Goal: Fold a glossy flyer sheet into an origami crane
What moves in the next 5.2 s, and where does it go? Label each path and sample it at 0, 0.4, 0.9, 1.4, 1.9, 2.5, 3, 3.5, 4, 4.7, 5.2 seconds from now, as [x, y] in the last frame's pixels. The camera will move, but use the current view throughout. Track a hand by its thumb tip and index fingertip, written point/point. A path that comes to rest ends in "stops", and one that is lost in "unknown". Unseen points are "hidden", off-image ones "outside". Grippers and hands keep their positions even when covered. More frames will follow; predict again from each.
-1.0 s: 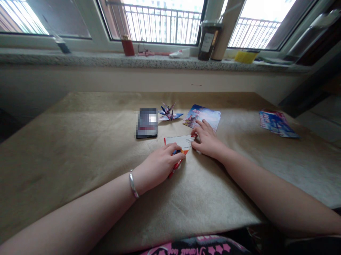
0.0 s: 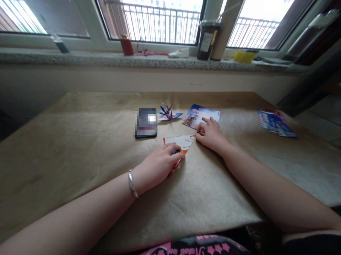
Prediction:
left hand: [176, 161]/[185, 158] [176, 161]/[185, 158] [177, 161]/[186, 158] [177, 159]/[185, 158] [178, 158]/[186, 157] [172, 158]/[184, 156] [173, 156]/[184, 152] [173, 154]/[177, 153] [171, 154]/[171, 154] [167, 152]/[166, 157] [162, 153]/[162, 158]
right hand: [196, 135]/[198, 133] [197, 134]/[196, 133] [199, 133]/[196, 132] [194, 135]/[192, 136] [186, 147]/[183, 149] [190, 150]/[185, 152] [186, 152]/[181, 154] [186, 152]/[182, 154] [187, 152]/[183, 155] stops

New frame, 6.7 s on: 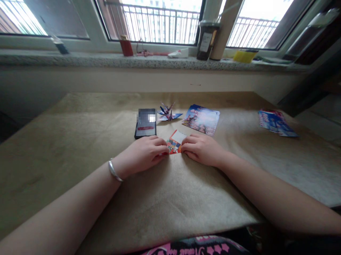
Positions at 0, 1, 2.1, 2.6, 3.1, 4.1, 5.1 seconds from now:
glossy flyer sheet with red, white and blue print: [176, 144] [175, 145] [175, 144] [180, 152] [181, 153] [180, 149] [178, 152]
left hand: [165, 155]/[169, 154] [163, 157]/[163, 160] [167, 157]/[174, 151] [168, 158]/[177, 156] [165, 155]/[170, 156] [169, 160]/[177, 158] [169, 162]/[173, 157]
right hand: [185, 152]/[181, 153] [189, 152]/[186, 155] [194, 140]/[195, 142] [187, 147]/[185, 142] [188, 145]/[189, 141] [181, 164]/[176, 145] [182, 167]/[177, 154]

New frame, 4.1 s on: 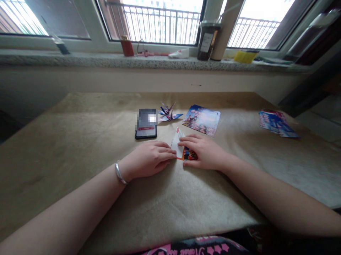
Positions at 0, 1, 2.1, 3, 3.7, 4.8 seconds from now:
glossy flyer sheet with red, white and blue print: [181, 149] [179, 153] [178, 147] [180, 149] [185, 143] [185, 147]
left hand: [171, 161]/[178, 159] [170, 162]/[175, 157] [169, 154]/[167, 156] [171, 158]/[172, 156] [172, 164]/[177, 159] [165, 160]/[172, 159]
right hand: [183, 165]/[178, 145] [184, 168]/[179, 155] [185, 155]/[185, 157] [184, 149]/[188, 153] [195, 135]/[198, 136] [198, 138]/[202, 140]

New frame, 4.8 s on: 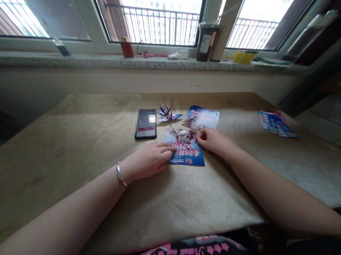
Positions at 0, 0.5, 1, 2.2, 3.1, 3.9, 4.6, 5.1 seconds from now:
glossy flyer sheet with red, white and blue print: [184, 147] [183, 149] [182, 149] [180, 146] [181, 153] [180, 155] [178, 155] [177, 154]
left hand: [165, 160]/[172, 159] [163, 159]/[169, 159] [171, 163]/[180, 152] [170, 159]/[170, 157] [170, 162]/[178, 158] [176, 169]/[184, 156] [171, 155]/[172, 153] [169, 153]/[170, 151]
right hand: [197, 139]/[201, 141] [193, 147]/[184, 150] [189, 154]/[180, 150] [193, 159]/[191, 161] [193, 150]/[191, 151] [186, 146]/[183, 145] [187, 153]/[181, 152] [182, 157]/[175, 146]

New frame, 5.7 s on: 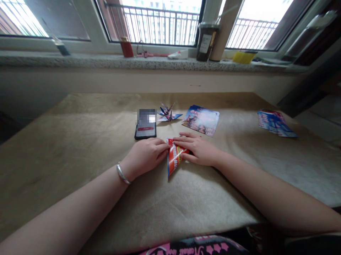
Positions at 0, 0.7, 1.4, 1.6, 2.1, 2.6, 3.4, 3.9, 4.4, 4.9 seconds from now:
left hand: [169, 151]/[170, 149] [168, 152]/[170, 150] [172, 153]/[171, 148] [173, 153]/[174, 144] [172, 154]/[174, 143] [170, 157]/[174, 143] [170, 155]/[175, 148] [174, 156]/[176, 150] [174, 156]/[180, 149] [173, 157]/[181, 151]
right hand: [179, 156]/[171, 143] [179, 155]/[171, 142] [178, 155]/[170, 142] [179, 152]/[172, 144] [180, 151]/[173, 147] [181, 152]/[176, 151] [181, 151]/[174, 150] [181, 152]/[177, 152] [183, 152]/[180, 154] [184, 153]/[184, 155]

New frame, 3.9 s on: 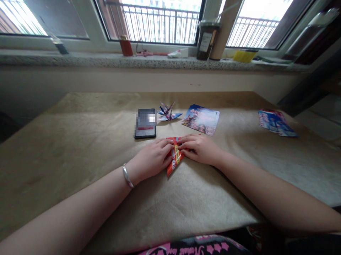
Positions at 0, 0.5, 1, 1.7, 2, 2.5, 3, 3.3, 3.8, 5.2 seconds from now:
left hand: [175, 156]/[177, 150] [175, 156]/[181, 149] [174, 157]/[182, 151] [176, 160]/[187, 154] stops
right hand: [182, 152]/[178, 152] [184, 152]/[182, 153] [186, 153]/[185, 154] [186, 153]/[185, 148] [187, 152]/[185, 146] [187, 152]/[186, 146] [188, 151]/[187, 146] [190, 149]/[190, 144] [193, 146]/[193, 140] [198, 139]/[197, 130]

